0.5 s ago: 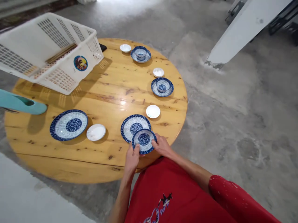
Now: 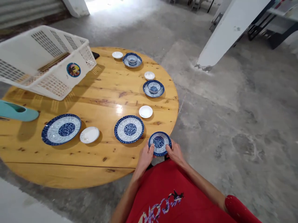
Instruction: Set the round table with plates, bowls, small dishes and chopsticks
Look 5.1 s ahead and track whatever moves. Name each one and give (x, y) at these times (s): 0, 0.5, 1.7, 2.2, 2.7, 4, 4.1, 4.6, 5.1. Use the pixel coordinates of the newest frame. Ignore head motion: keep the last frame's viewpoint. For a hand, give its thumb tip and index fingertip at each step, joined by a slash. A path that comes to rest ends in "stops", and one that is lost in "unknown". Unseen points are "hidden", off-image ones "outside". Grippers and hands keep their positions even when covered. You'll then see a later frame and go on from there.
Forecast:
blue and white patterned bowl: (160, 144) (190, 120) (157, 82) (153, 86) (152, 86) (179, 57) (178, 55) (158, 46) (135, 46)
left hand: (154, 144)/(154, 143) (186, 120)/(184, 121) (155, 85)/(151, 87) (152, 89)/(145, 91) (152, 89)/(145, 91) (177, 57)/(172, 61) (177, 55)/(172, 59) (158, 46)/(155, 50) (135, 49)/(134, 54)
right hand: (167, 145)/(165, 145) (196, 121)/(192, 123) (162, 79)/(161, 82) (157, 82)/(153, 82) (157, 82)/(152, 80) (182, 54)/(179, 58) (181, 53)/(178, 56) (161, 44)/(159, 47) (138, 43)/(137, 45)

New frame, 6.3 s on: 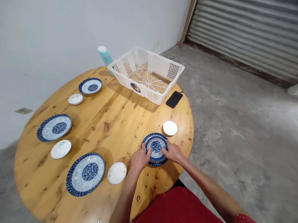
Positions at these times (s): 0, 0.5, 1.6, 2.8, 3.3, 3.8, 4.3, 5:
blue and white patterned bowl: (156, 147) (156, 151) (191, 170) (202, 92) (166, 63) (137, 70) (128, 76) (125, 75)
right hand: (163, 149)/(164, 142) (164, 155)/(160, 144) (200, 177)/(193, 161) (208, 91)/(199, 92) (172, 67)/(169, 68) (142, 71)/(140, 70) (133, 76)/(131, 76) (129, 76)/(129, 76)

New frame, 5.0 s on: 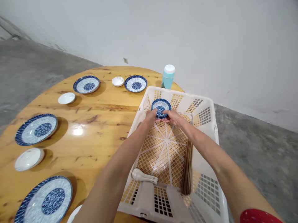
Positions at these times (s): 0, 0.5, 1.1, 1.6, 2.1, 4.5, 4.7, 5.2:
left hand: (158, 109)/(158, 111) (159, 128)/(159, 127) outside unknown
right hand: (162, 113)/(161, 113) (169, 113)/(168, 115) (178, 136)/(179, 128) outside outside outside outside (3, 74)/(11, 73)

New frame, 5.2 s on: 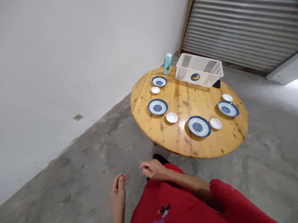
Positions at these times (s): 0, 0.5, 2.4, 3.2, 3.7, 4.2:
blue and white patterned plate: (159, 81) (159, 81) (160, 82) (157, 98) (158, 106) (158, 107)
left hand: (123, 176)/(124, 174) (117, 133)/(117, 137) (153, 81)/(153, 82) (151, 92)/(148, 93) (153, 99)/(149, 100) (153, 100)/(149, 100)
right hand: (144, 171)/(138, 170) (129, 133)/(126, 132) (143, 75)/(149, 75) (157, 101)/(159, 105) (158, 114)/(157, 116) (159, 112)/(160, 117)

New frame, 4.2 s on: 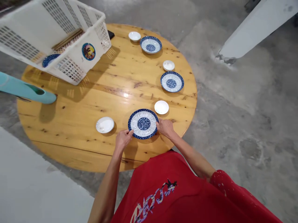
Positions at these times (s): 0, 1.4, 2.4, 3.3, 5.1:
blue and white patterned plate: (143, 123) (168, 142) (218, 104) (179, 74) (194, 66)
left hand: (133, 130)/(130, 138) (150, 142)/(150, 146) (200, 108)/(198, 113) (169, 86)/(170, 90) (181, 79)/(180, 82)
right hand: (157, 122)/(159, 123) (174, 137)/(176, 140) (219, 106)/(218, 109) (181, 77)/(182, 78) (194, 72)/(192, 75)

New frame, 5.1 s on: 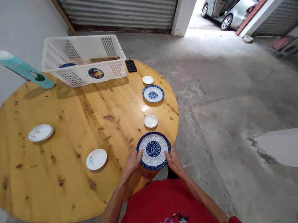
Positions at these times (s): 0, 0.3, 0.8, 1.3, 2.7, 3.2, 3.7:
blue and white patterned plate: (154, 151) (191, 139) (204, 128) (182, 101) (153, 93) (153, 95) (162, 93)
left hand: (142, 149)/(143, 150) (181, 139)/(179, 140) (194, 128)/(193, 132) (173, 104)/(174, 109) (148, 97)/(146, 102) (148, 99)/(145, 103) (157, 94)/(154, 98)
right hand: (166, 151)/(165, 152) (205, 139)/(201, 141) (215, 126)/(211, 129) (189, 97)/(189, 100) unknown

